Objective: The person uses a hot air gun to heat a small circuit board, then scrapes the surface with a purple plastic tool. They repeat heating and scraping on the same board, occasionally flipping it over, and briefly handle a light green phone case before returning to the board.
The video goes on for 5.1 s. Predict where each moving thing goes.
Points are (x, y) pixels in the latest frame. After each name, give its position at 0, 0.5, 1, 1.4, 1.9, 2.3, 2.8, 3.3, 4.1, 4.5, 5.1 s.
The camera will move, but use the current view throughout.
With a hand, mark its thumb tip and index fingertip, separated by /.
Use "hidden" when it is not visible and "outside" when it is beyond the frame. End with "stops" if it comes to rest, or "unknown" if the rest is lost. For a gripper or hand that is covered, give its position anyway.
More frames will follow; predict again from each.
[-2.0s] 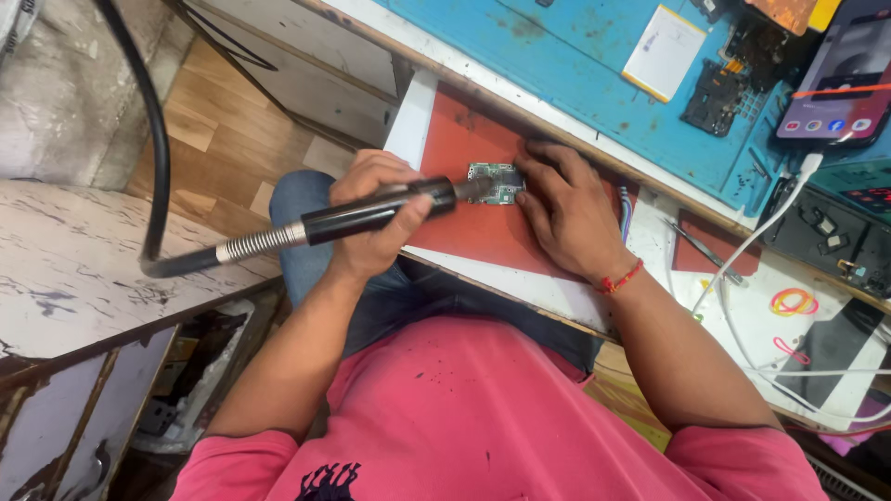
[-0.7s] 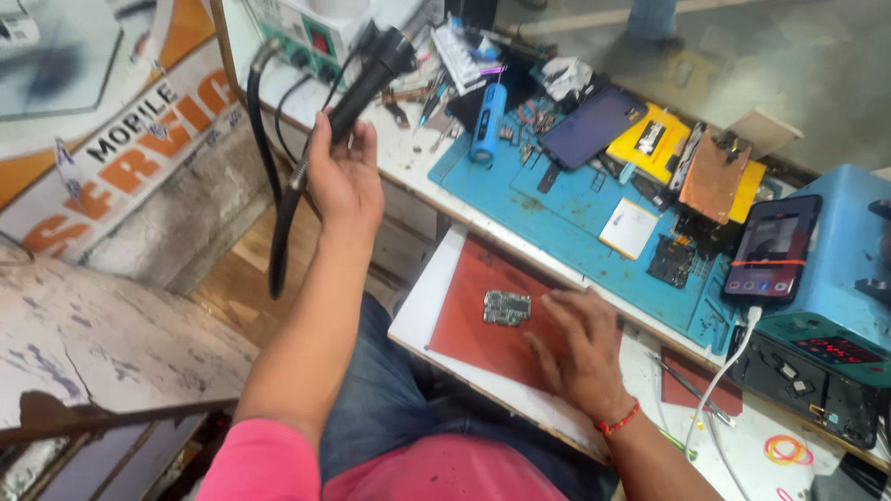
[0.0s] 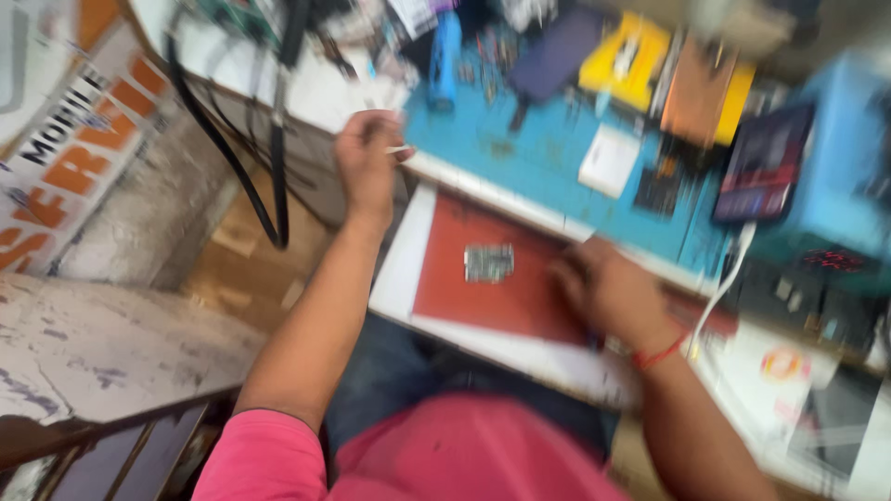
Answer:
small green circuit board: (489, 263) (481, 267) (477, 270) (480, 265) (482, 269) (481, 267) (482, 276) (484, 271) (466, 273) (472, 275) (476, 271)
purple toothbrush: hidden (568, 278) (519, 283) (513, 301) (521, 269) (512, 273) (500, 289) (486, 303) (497, 271) (487, 297) (481, 299)
left hand: (393, 113)/(391, 116) (474, 285)/(459, 253) (465, 289)/(457, 256) (467, 290)/(456, 256) (470, 289)/(456, 259) (471, 291)/(456, 258) (470, 292)/(457, 259) (468, 294)/(456, 258) (456, 291)/(447, 261) stops
right hand: (555, 266)/(570, 256) (568, 302)/(575, 288) (533, 311)/(530, 286) (529, 319)/(519, 286) (536, 316)/(517, 275) (526, 318)/(507, 277) (518, 319)/(492, 280) (519, 325)/(492, 285) (516, 330)/(495, 284) (508, 334)/(488, 287) (520, 322)/(497, 278)

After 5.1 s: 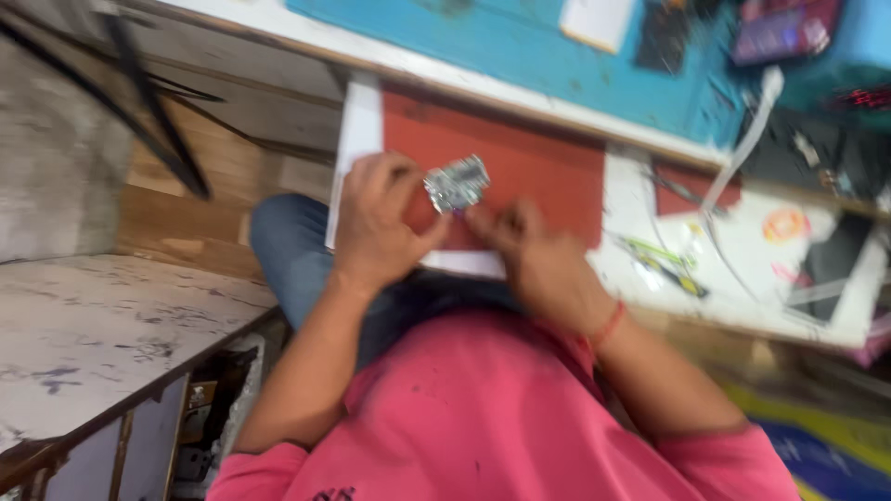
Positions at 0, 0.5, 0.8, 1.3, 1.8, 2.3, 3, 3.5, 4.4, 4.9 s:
purple toothbrush: (469, 220) (468, 221) (490, 177) (491, 188) (466, 216) (462, 214) (466, 221) (472, 223) (474, 227) (477, 215)
right hand: (519, 238)/(485, 190) (508, 243)/(474, 201) (517, 233)/(483, 194) (511, 234)/(483, 195) (521, 239)/(482, 196) (497, 237)/(468, 197) (503, 241)/(473, 202) (506, 242)/(475, 204) (512, 247)/(478, 208) (507, 237)/(475, 199)

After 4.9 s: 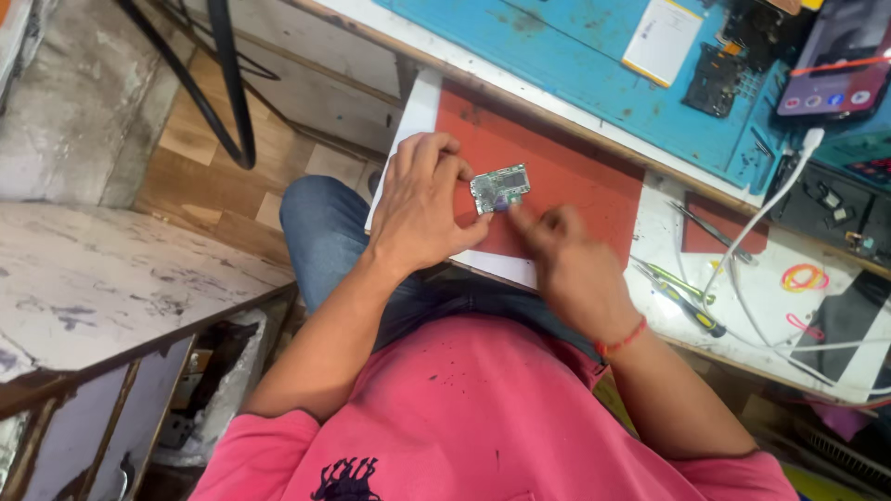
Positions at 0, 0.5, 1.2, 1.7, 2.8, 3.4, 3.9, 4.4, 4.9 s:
purple toothbrush: (517, 213) (520, 179) (536, 177) (526, 193) (532, 179) (520, 200) (530, 178) (533, 171) (533, 186)
left hand: (482, 212)/(462, 172) (484, 208)/(463, 158) (479, 207)/(467, 168) (481, 206)/(468, 167) (482, 211)/(470, 173) (480, 210)/(470, 150) (483, 207)/(472, 147) (485, 209)/(471, 152) (483, 213)/(462, 175)
right hand: (542, 239)/(517, 197) (548, 236)/(517, 191) (555, 232)/(524, 188) (553, 244)/(531, 192) (551, 228)/(526, 181) (544, 239)/(517, 190) (548, 232)/(522, 186) stops

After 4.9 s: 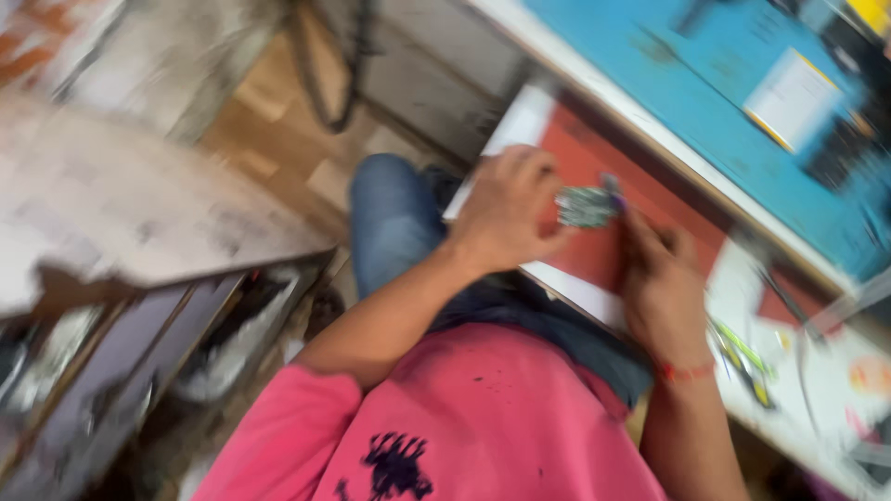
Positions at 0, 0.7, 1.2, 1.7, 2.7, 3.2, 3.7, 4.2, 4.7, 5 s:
small green circuit board: (586, 207) (597, 205) (577, 184) (577, 187) (577, 188) (574, 192) (576, 190) (580, 191) (581, 185) (575, 194)
purple toothbrush: (626, 214) (627, 218) (588, 216) (588, 212) (615, 189) (605, 204) (591, 210) (589, 241) (603, 203) (598, 225)
left hand: (569, 229)/(560, 187) (574, 229)/(563, 184) (563, 210)/(555, 159) (561, 208)/(546, 168) (557, 214)/(546, 175) (553, 217)/(544, 181) (554, 214)/(546, 178) (555, 215)/(548, 177) (558, 208)/(553, 170) (560, 210)/(551, 170)
right hand: (630, 257)/(618, 207) (639, 259)/(623, 211) (618, 266)/(606, 217) (614, 249)/(600, 201) (621, 255)/(605, 199) (615, 258)/(596, 206) (611, 250)/(592, 201) (617, 267)/(597, 210) (613, 259)/(605, 198) (618, 261)/(604, 201)

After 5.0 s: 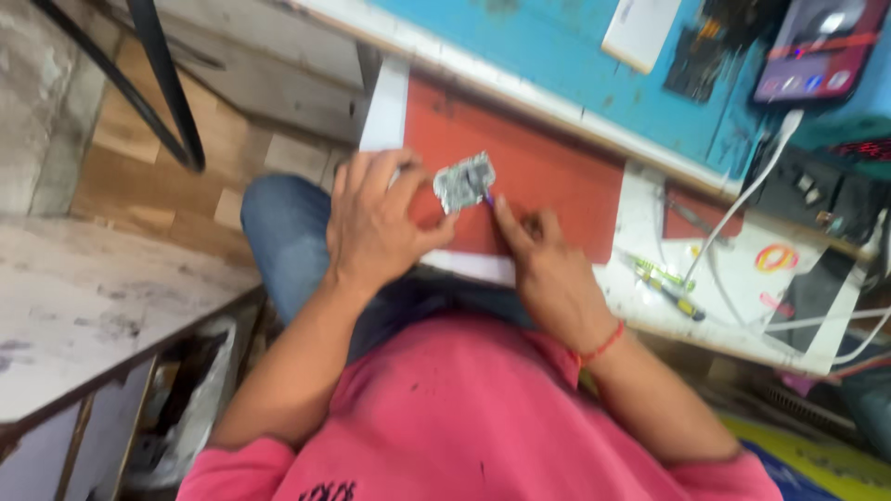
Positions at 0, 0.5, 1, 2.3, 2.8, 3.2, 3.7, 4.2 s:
small green circuit board: (464, 182) (468, 176) (474, 178) (465, 190) (471, 182) (486, 188) stops
purple toothbrush: (496, 206) (474, 211) (471, 210) (505, 183) (514, 174) (513, 196) (509, 193) (532, 173)
thin silver metal tool: hidden hidden hidden hidden outside outside outside (532, 36)
left hand: (451, 204)/(428, 167) (449, 210)/(433, 171) (453, 212)/(434, 172) (452, 211)/(429, 166) (454, 219)/(432, 174) outside outside (481, 73)/(478, 91)
right hand: (524, 236)/(495, 181) (528, 242)/(492, 192) (525, 240)/(486, 193) (526, 232)/(495, 179) (531, 219)/(511, 178) (525, 215)/(517, 181) (523, 217)/(513, 185) (537, 192)/(538, 170)

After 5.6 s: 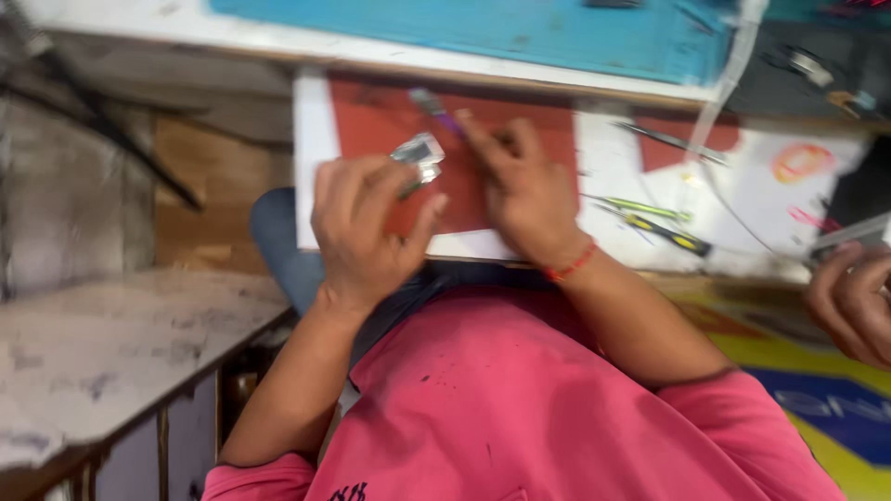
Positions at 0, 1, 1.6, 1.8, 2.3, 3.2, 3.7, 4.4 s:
purple toothbrush: (457, 128) (418, 185) (437, 154) (441, 151) (435, 157) (435, 150) stops
left hand: (455, 203)/(425, 171) (396, 200)/(363, 170) (395, 203)/(363, 173) (396, 203)/(364, 171) (396, 202)/(363, 170) (397, 206)/(365, 164) (399, 207)/(367, 170) (403, 210)/(368, 174)
right hand: (488, 167)/(463, 116) (464, 210)/(417, 173) (473, 194)/(436, 153) (482, 187)/(441, 147) (487, 203)/(442, 155) (476, 193)/(431, 143) (481, 196)/(438, 149) (483, 199)/(442, 151)

